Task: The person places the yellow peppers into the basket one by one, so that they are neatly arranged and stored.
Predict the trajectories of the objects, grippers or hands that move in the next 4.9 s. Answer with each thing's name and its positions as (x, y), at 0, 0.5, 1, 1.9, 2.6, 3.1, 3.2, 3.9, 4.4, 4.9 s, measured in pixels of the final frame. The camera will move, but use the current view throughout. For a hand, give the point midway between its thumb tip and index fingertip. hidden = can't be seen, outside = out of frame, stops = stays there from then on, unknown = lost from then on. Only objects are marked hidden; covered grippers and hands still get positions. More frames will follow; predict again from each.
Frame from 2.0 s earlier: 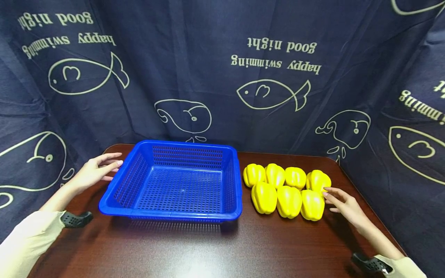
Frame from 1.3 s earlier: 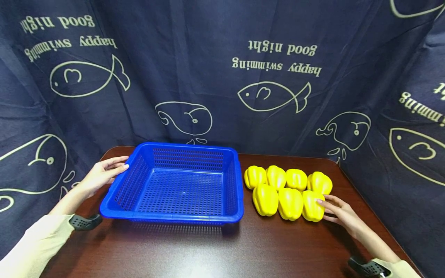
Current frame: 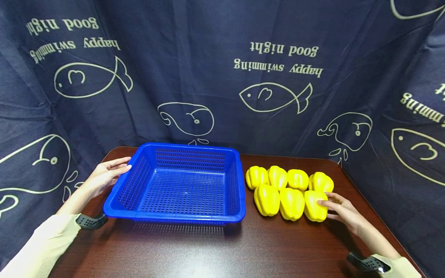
yellow bell pepper: (316, 205) (320, 200) (316, 190) (283, 173) (250, 166) (224, 164) (220, 164) (189, 158) (178, 154) (168, 159)
right hand: (323, 199) (329, 193) (324, 182) (291, 164) (256, 158) (231, 156) (226, 155) (194, 149) (182, 147) (171, 152)

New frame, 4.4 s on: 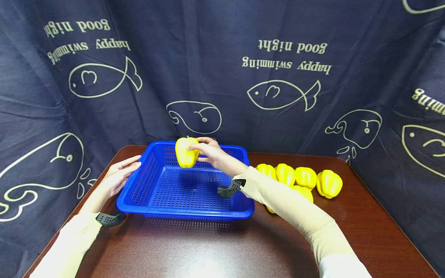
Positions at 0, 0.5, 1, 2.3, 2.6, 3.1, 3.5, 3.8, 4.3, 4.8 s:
yellow bell pepper: (187, 152) (177, 157) (171, 165) (166, 170) stops
right hand: (191, 145) (181, 150) (174, 158) (168, 162) (170, 161) (173, 154) (180, 148) (188, 144) (206, 144) (225, 145)

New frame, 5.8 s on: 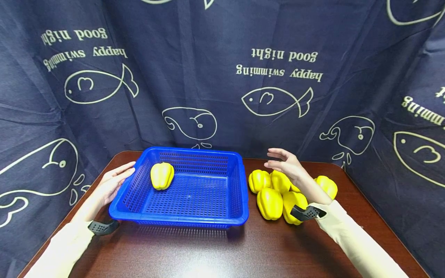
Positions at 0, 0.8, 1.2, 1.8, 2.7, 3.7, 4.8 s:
right hand: (269, 157) (309, 165) (326, 170) (339, 179) (329, 185) (332, 190) (334, 183)

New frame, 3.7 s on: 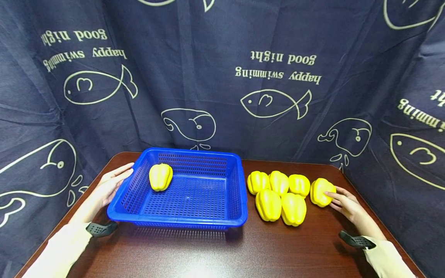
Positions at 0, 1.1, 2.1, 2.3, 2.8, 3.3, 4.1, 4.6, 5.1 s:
yellow bell pepper: (323, 192) (324, 187) (296, 174) (287, 172) (262, 172) (237, 173) (201, 170) (189, 172) (183, 172)
right hand: (330, 191) (332, 184) (303, 170) (293, 167) (268, 166) (243, 168) (206, 164) (193, 166) (186, 168)

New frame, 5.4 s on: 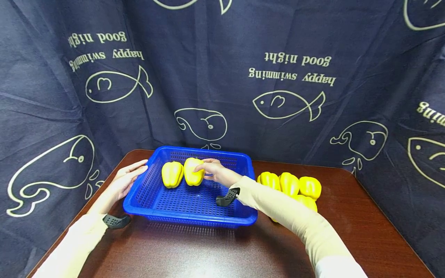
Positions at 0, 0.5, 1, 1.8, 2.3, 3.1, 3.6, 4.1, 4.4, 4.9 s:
right hand: (196, 168) (195, 171) (196, 172) (199, 167) (207, 159) (223, 161) (244, 158) (274, 156) (290, 161) (305, 172)

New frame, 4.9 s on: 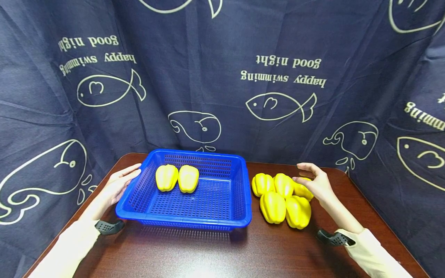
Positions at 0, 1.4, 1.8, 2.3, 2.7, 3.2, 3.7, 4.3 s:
yellow bell pepper: (298, 212) (299, 213) (299, 213) (300, 213) (303, 212) (305, 208) (300, 197) (281, 188)
right hand: (298, 173) (302, 205) (302, 206) (303, 208) (307, 206) (308, 201) (302, 191) (280, 181)

